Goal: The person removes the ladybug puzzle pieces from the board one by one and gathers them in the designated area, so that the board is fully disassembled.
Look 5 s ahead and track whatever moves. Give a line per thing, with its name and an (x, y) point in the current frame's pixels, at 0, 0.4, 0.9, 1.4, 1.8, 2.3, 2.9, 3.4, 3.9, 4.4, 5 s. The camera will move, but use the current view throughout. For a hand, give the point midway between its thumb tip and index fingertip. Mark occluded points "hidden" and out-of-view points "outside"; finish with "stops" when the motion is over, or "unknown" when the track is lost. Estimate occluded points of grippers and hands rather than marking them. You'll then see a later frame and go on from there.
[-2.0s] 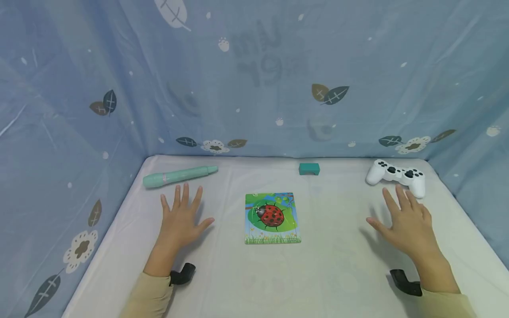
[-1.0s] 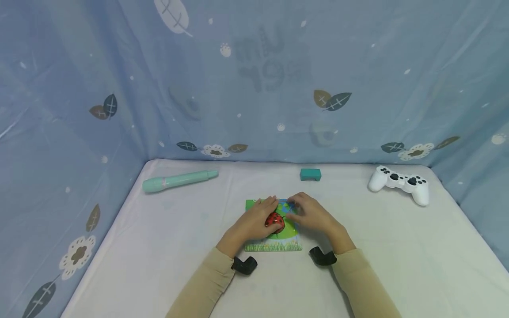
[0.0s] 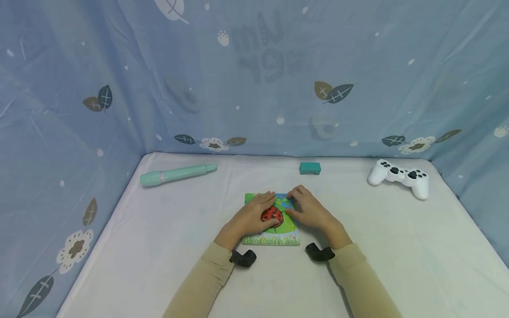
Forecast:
blue and green corner puzzle piece: (285, 202) (285, 202) (284, 204) (289, 199) (315, 195) (353, 199) (369, 203) stops
left hand: (279, 210) (279, 210) (279, 210) (279, 211) (278, 211) (279, 211) (279, 211) (279, 211) (278, 210) (272, 206) (265, 206)
right hand: (288, 205) (287, 204) (288, 204) (294, 199) (320, 195) (360, 199) (377, 203) (377, 203) (365, 197) (312, 199) (276, 202)

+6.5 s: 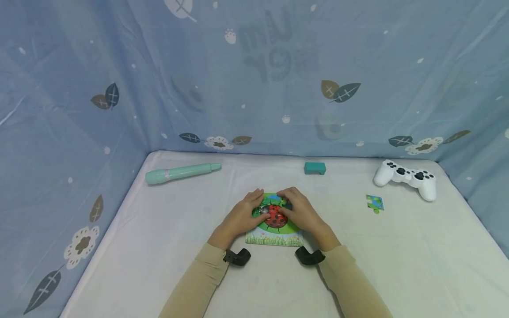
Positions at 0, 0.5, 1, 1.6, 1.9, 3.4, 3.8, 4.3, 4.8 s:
blue, green and red edge puzzle piece: (275, 201) (287, 195) (330, 195) (346, 196) stops
right hand: (279, 202) (292, 196) (337, 196) (353, 198) (353, 198) (294, 202) (268, 206) (266, 212) (267, 211)

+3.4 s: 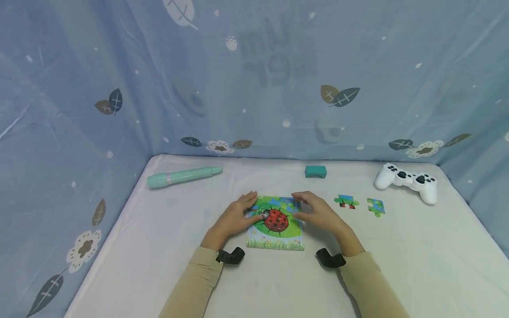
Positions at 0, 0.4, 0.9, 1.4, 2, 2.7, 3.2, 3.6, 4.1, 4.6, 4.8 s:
green corner puzzle piece with ladybug antenna: (261, 204) (261, 204) (261, 204) (261, 203) (260, 204) (271, 199) (305, 194) (318, 197) stops
right hand: (294, 206) (269, 209) (267, 215) (267, 214) (265, 205) (275, 201) (310, 195) (324, 196) (326, 197) (325, 193) (321, 192)

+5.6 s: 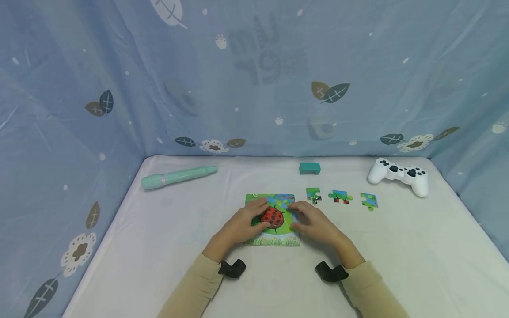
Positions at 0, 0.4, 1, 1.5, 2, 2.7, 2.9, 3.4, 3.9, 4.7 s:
light green puzzle piece with ladybug rear: (286, 217) (286, 217) (286, 217) (285, 216) (288, 214) (325, 210) (343, 212) (372, 217) stops
right hand: (291, 217) (291, 220) (291, 219) (289, 218) (294, 215) (332, 211) (350, 213) (381, 219) stops

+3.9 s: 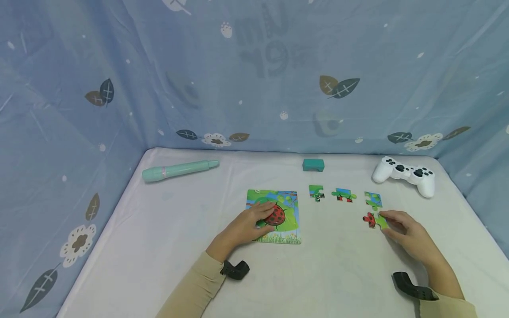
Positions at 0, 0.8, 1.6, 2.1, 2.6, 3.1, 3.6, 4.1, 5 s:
red black-spotted puzzle piece: (274, 216) (274, 216) (274, 216) (274, 216) (274, 216) (271, 214) (272, 214) (275, 210) (325, 214)
right hand: (383, 221) (385, 220) (375, 214) (316, 215) (275, 211) (272, 213) (273, 213) (276, 209) (328, 212)

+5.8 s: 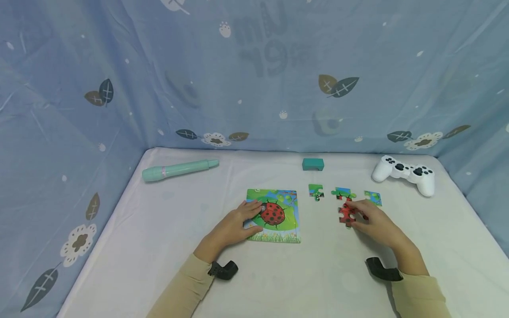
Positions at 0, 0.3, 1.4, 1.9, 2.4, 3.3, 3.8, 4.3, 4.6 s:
green edge puzzle piece with ladybug head: hidden hidden (258, 214) (258, 214) (257, 213) (259, 211) (276, 206) (314, 208) (316, 211)
right hand: (351, 213) (351, 214) (294, 214) (263, 213) (262, 215) (262, 214) (282, 207) (319, 209) (324, 213)

